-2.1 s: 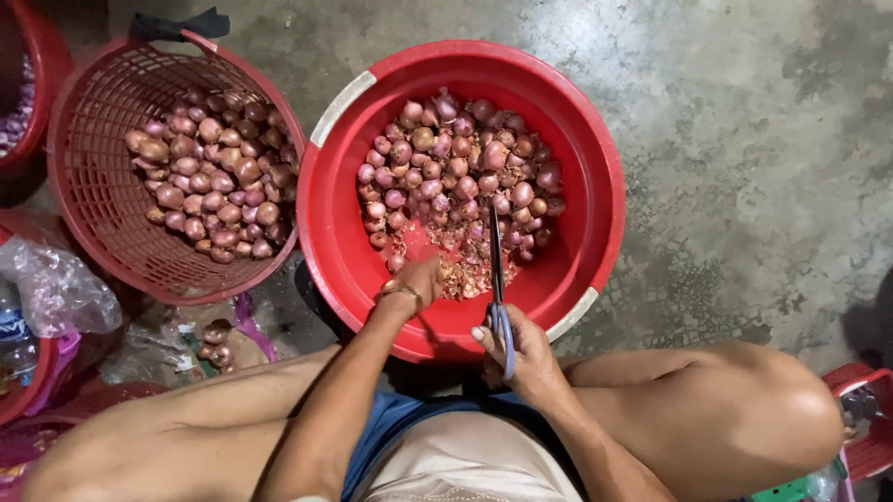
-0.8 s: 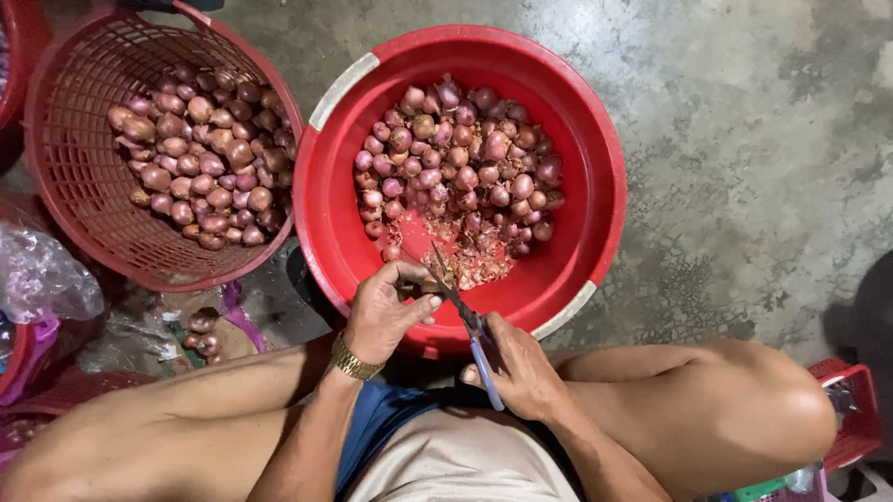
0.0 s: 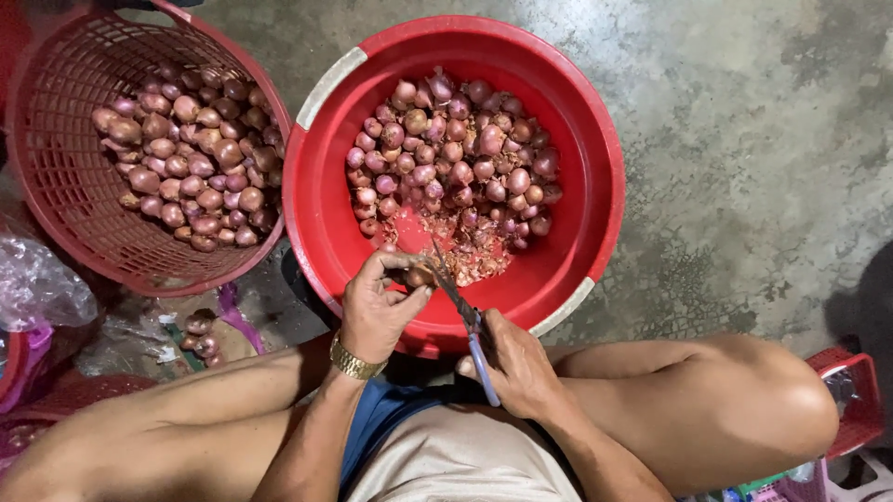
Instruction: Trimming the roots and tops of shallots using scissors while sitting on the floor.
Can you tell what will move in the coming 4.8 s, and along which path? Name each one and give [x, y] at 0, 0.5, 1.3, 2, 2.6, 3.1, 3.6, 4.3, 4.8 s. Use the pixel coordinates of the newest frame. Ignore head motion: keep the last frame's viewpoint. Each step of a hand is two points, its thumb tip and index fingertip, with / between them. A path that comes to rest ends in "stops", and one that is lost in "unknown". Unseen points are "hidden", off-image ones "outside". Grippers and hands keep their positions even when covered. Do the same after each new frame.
blue-handled scissors: [467, 315] [466, 316] [466, 314] [474, 309] [465, 308] [467, 311] [479, 309] [485, 320] [500, 284]
small brownish shallot: [417, 278] [413, 271] [422, 288] [421, 274] [416, 282] [418, 282] [421, 270] [388, 252] hidden
left hand: [428, 293]/[411, 267] [420, 292]/[404, 262] [438, 299]/[436, 277] [427, 286]/[424, 248] [426, 299]/[421, 297] [424, 297]/[424, 298] [429, 290]/[428, 251] [372, 248]/[376, 231] [401, 265]/[399, 263]
right hand: [457, 365]/[484, 336] [459, 358]/[484, 355] [460, 354]/[485, 340] [463, 358]/[480, 337] [467, 350]/[483, 318] [466, 351]/[491, 341] [473, 342]/[490, 342] [472, 347]/[486, 338] [481, 336]/[488, 325]

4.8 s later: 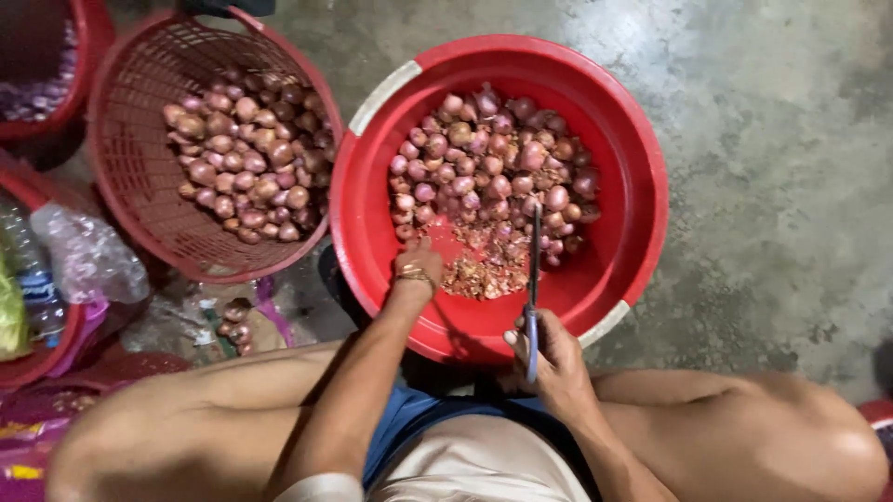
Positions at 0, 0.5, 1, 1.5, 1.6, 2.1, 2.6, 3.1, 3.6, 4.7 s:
blue-handled scissors: [533, 291] [514, 306] [498, 313] [504, 318] [504, 316] [506, 320] [502, 321] [503, 320] [506, 319] [511, 321]
pinkish-purple shallot: hidden [452, 249] [452, 279] [462, 287] [458, 282] [462, 284] [463, 289] [459, 292] [460, 285] [467, 277]
left hand: [432, 267]/[429, 265] [456, 264]/[471, 233] [460, 299]/[470, 260] [468, 307]/[469, 282] [467, 301]/[468, 285] [467, 305]/[472, 285] [471, 308]/[474, 291] [462, 312]/[469, 276] [467, 303]/[474, 277] [478, 295]/[474, 262]
right hand: [511, 340]/[517, 330] [500, 351]/[509, 345] [493, 370]/[520, 316] [502, 357]/[520, 352] [499, 360]/[520, 348] [503, 358]/[524, 358] [497, 363]/[522, 353] [493, 375]/[520, 322] [492, 371]/[524, 335] [505, 351]/[522, 357]

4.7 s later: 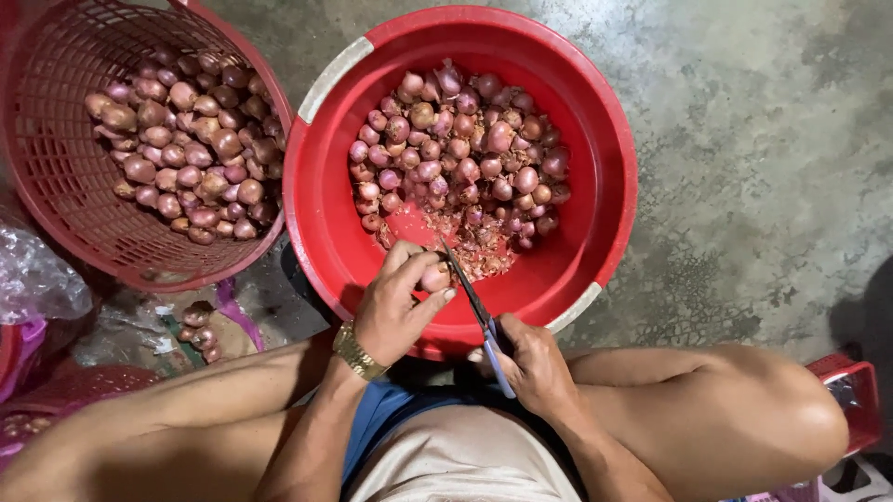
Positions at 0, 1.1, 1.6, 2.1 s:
pinkish-purple shallot: [434, 276] [413, 261] [434, 287] [434, 273]
left hand: [447, 292]/[440, 259] [406, 261]/[425, 242] [420, 269]/[437, 279] [421, 257]/[434, 270]

